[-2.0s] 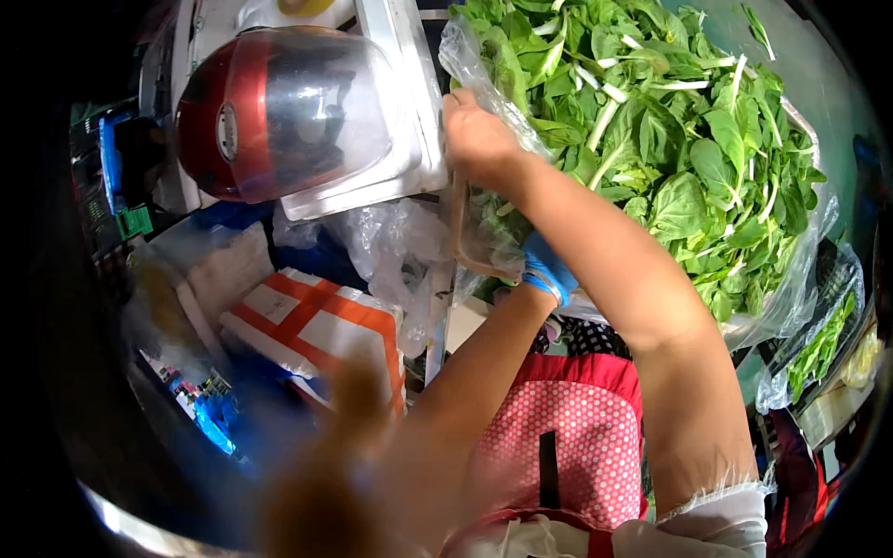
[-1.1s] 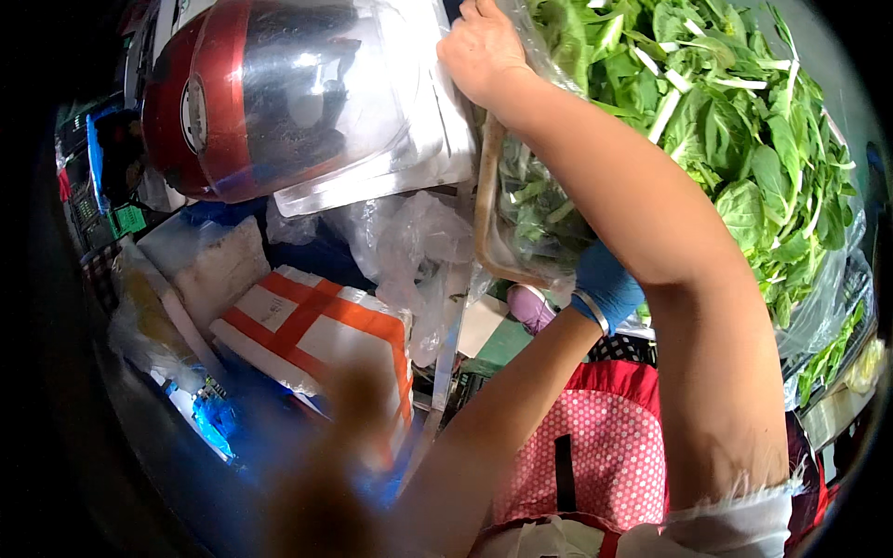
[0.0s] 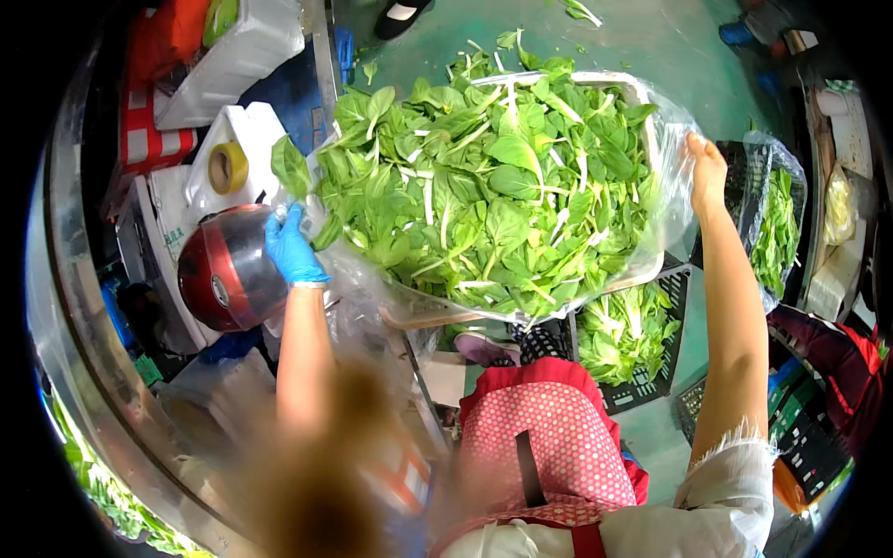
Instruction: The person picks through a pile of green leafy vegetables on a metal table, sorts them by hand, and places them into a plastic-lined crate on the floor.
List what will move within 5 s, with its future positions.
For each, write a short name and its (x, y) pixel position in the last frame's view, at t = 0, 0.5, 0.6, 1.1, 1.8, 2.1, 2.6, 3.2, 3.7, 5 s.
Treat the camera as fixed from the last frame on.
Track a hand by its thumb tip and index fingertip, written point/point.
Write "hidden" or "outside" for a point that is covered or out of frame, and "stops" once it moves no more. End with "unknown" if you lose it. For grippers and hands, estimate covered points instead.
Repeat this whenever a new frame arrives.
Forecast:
clear plastic liner bag of leaves: (495, 195) (528, 199) (529, 200) (556, 251) (569, 240) (529, 219) (494, 216) (493, 214) (494, 218) (476, 216)
left hand: (297, 206)/(297, 201) (439, 325)/(446, 318) (430, 336)/(442, 333) (331, 374)/(345, 397) (295, 352)/(309, 357) (287, 367)/(298, 359) (280, 364)/(284, 353) (303, 365)/(237, 348) (312, 357)/(309, 343) (316, 411)/(335, 404)
right hand: (689, 139)/(684, 141) (724, 246)/(709, 239) (694, 279)/(688, 278) (710, 275)/(704, 304) (774, 228)/(772, 242) (664, 315)/(665, 300) (588, 338)/(588, 335) (577, 315)/(576, 316) (559, 328)/(561, 327) (504, 52)/(498, 61)

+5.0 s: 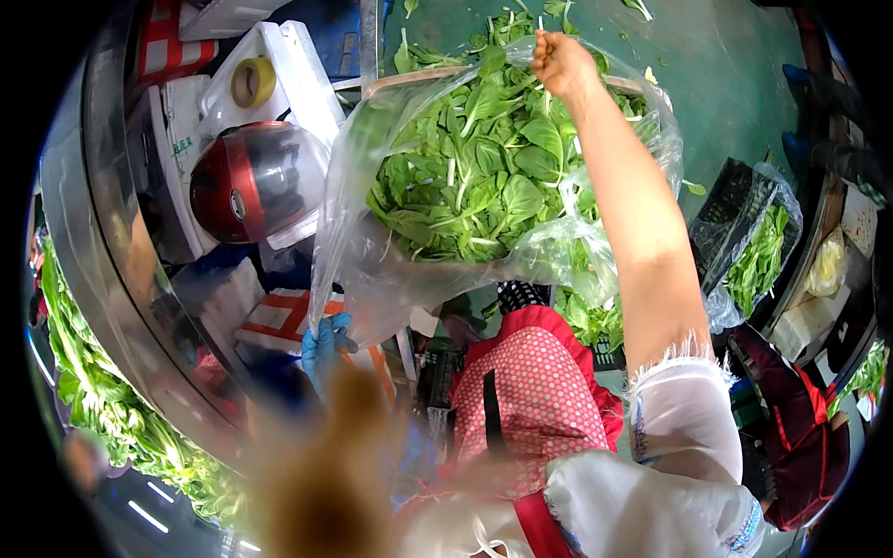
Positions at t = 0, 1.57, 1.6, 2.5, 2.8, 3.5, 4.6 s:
clear plastic liner bag of leaves: (495, 174) (494, 179) (492, 179) (520, 176) (523, 173) (548, 203) (514, 224)
left hand: (319, 324)/(336, 319) (322, 329)/(336, 323) (321, 328)/(335, 323) (425, 362)/(420, 361) (419, 348)/(419, 340) (335, 308)/(335, 352) (385, 465)/(394, 452)
right hand: (555, 31)/(547, 37) (513, 58)/(516, 58) (514, 65)/(517, 67) (557, 244)/(577, 208) (553, 323)/(562, 313) (716, 296)/(702, 322) (710, 306)/(719, 295)

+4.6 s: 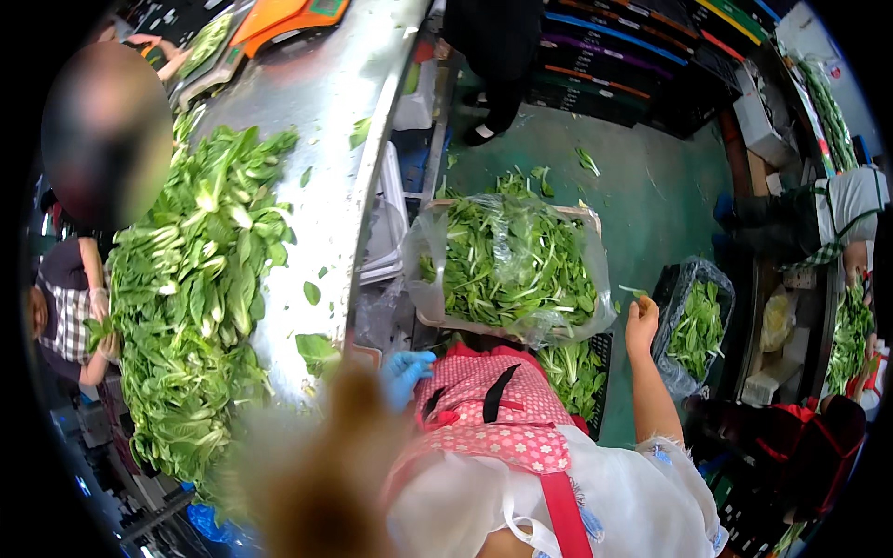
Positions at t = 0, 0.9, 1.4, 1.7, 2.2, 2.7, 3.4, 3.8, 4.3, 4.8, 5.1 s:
large bunch of bok choy: hidden (220, 456) (212, 448) (206, 437) (212, 436) (227, 456) (236, 355) (261, 302) (268, 287) (260, 317) (251, 321)
left hand: (419, 363)/(427, 359) (304, 487)/(301, 478) (238, 478)/(240, 500) (224, 455)/(231, 480) (222, 444)/(228, 468) (243, 469)/(238, 479) (267, 404)/(252, 398) (278, 364)/(274, 359) (275, 329)/(287, 324) (270, 371)/(286, 363) (270, 398)/(294, 389)
right hand: (631, 305)/(637, 300) (314, 342)/(315, 331) (232, 431)/(206, 381) (228, 423)/(206, 383) (227, 421)/(211, 389) (248, 450)/(228, 423) (292, 368)/(268, 329) (292, 258)/(303, 193) (284, 272)/(269, 246) (270, 292)/(254, 270) (292, 380)/(260, 357)

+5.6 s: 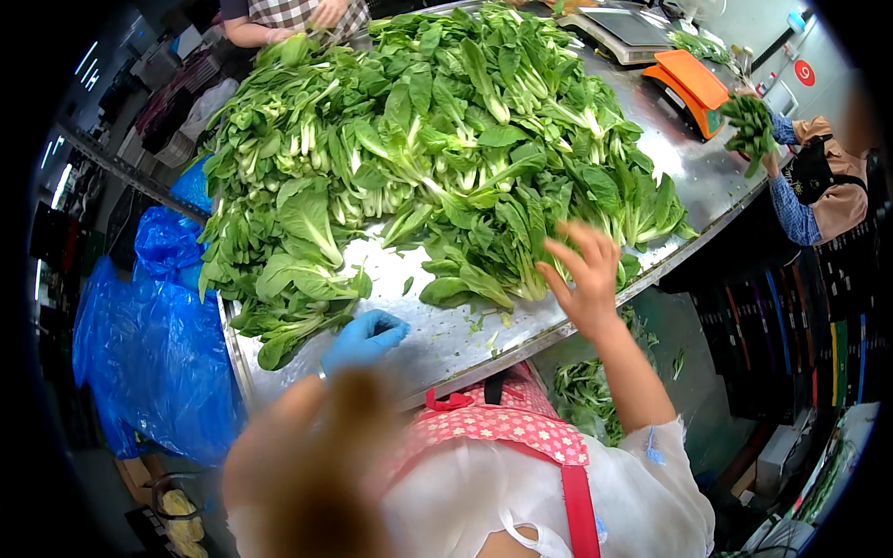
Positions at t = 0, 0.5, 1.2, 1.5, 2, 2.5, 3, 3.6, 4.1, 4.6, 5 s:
small bok choy plant: (467, 279) (473, 282) (459, 300) (425, 320) (404, 340) (388, 357) (373, 332) (383, 313) (399, 312) (345, 320) (316, 341)
small bok choy plant: hidden hidden hidden hidden hidden hidden hidden hidden (449, 244) (419, 228) (409, 243)
left hand: (405, 329)/(401, 329) (445, 333)/(451, 329) (431, 339)/(430, 329) (411, 342)/(414, 333) (426, 344)/(427, 330) (417, 361)/(419, 347) (392, 330)/(394, 327) (407, 331)/(406, 315) (419, 334)/(417, 321) (377, 343)/(380, 334) (359, 355)/(367, 337)
right hand: (532, 280)/(543, 254) (484, 314)/(488, 318) (449, 332)/(451, 333) (443, 348)/(445, 339) (454, 329)/(448, 329) (441, 323)/(431, 328) (425, 348)/(422, 328) (431, 343)/(436, 329) (432, 342)/(432, 343) (413, 258)/(418, 237) (425, 261)/(429, 240)

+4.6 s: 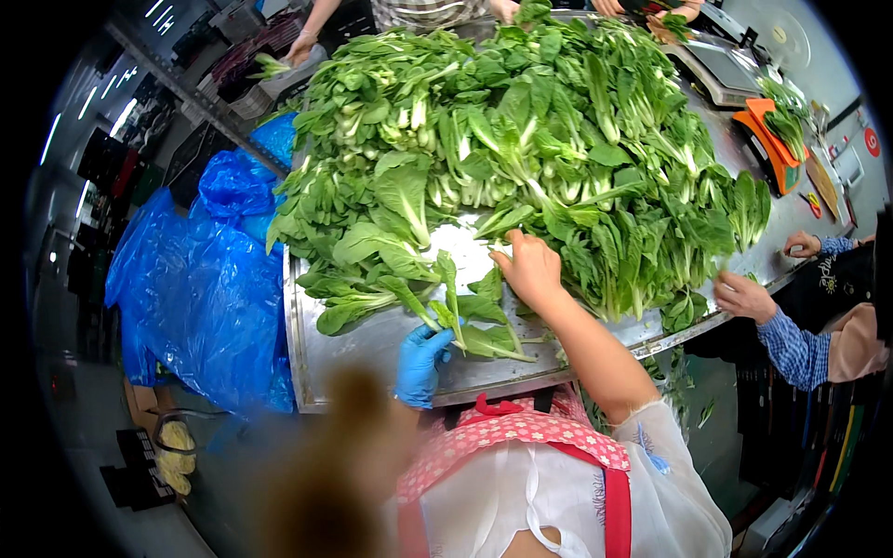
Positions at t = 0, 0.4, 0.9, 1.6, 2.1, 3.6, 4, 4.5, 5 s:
small bok choy plant: (426, 303) (391, 317) (425, 306) (468, 303) (460, 304) (436, 324) (439, 314) (451, 295) (407, 311)
small bok choy plant: (513, 227) (514, 241) (516, 291) (517, 298) (518, 305) (496, 313) (485, 312) (476, 300) (435, 306)
long-stemmed bok choy plant: hidden hidden hidden hidden hidden hidden (584, 282) (592, 283) (534, 280)
left hand: (451, 332)/(454, 323) (429, 339)/(440, 324) (453, 337)/(460, 310) (510, 322)/(513, 319) (514, 325)/(510, 322) (490, 342)/(492, 333) (478, 341)/(484, 334) (486, 317)/(491, 312) (461, 327)/(464, 315)
right hand: (502, 255)/(510, 236) (528, 263)/(538, 243) (535, 326)/(543, 318) (531, 335)/(517, 333) (528, 336)/(521, 333) (496, 356)/(503, 350) (493, 362)/(501, 356) (598, 327)/(605, 319) (563, 321)/(568, 315)

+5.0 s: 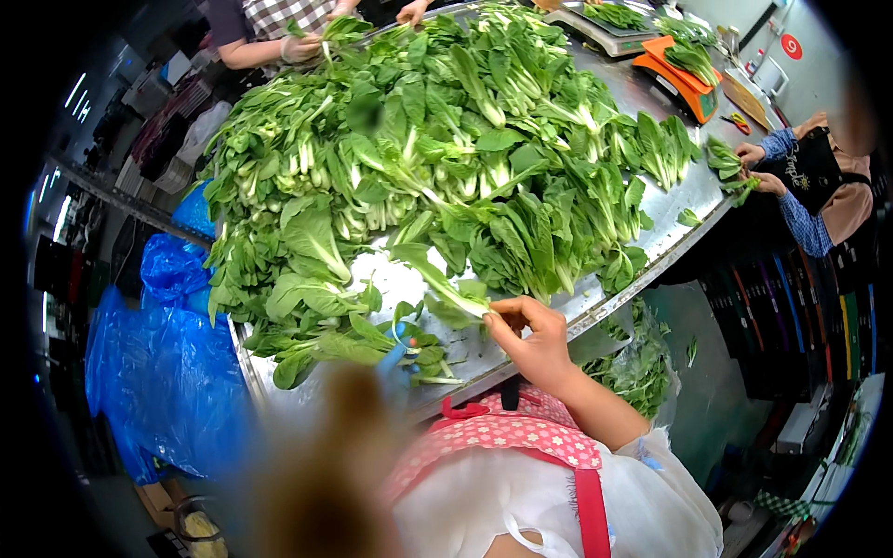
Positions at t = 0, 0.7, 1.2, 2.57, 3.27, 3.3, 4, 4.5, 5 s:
small bok choy plant: (346, 346) (306, 371) (374, 334) (357, 351) (358, 366) (354, 368) (326, 365) (391, 329) (369, 344)
small bok choy plant: (370, 335) (317, 350) (381, 318) (364, 321) (357, 335) (355, 336) (330, 327) (391, 306) (365, 318)
long-stemmed bok choy plant: (446, 286) (440, 280) (426, 294) (397, 298) (388, 310) (386, 311) (347, 303) (410, 295) (388, 298)
broad-leaved bok choy plant: hidden hidden hidden hidden hidden hidden (517, 258) (528, 249) (474, 261)
left hand: (400, 348)/(401, 336) (356, 368)/(348, 355) (428, 335)/(415, 330) (407, 341)/(393, 329) (408, 351)/(402, 334) (403, 351)/(397, 334) (354, 351)/(364, 328) (438, 333)/(434, 313) (428, 344)/(420, 329)
right hand: (490, 317)/(495, 310) (464, 313)/(458, 307) (448, 346)/(449, 338) (434, 349)/(438, 345) (429, 373)/(435, 364) (431, 378)/(437, 369) (459, 351)/(462, 333) (556, 285)/(561, 275) (499, 310)/(500, 288)

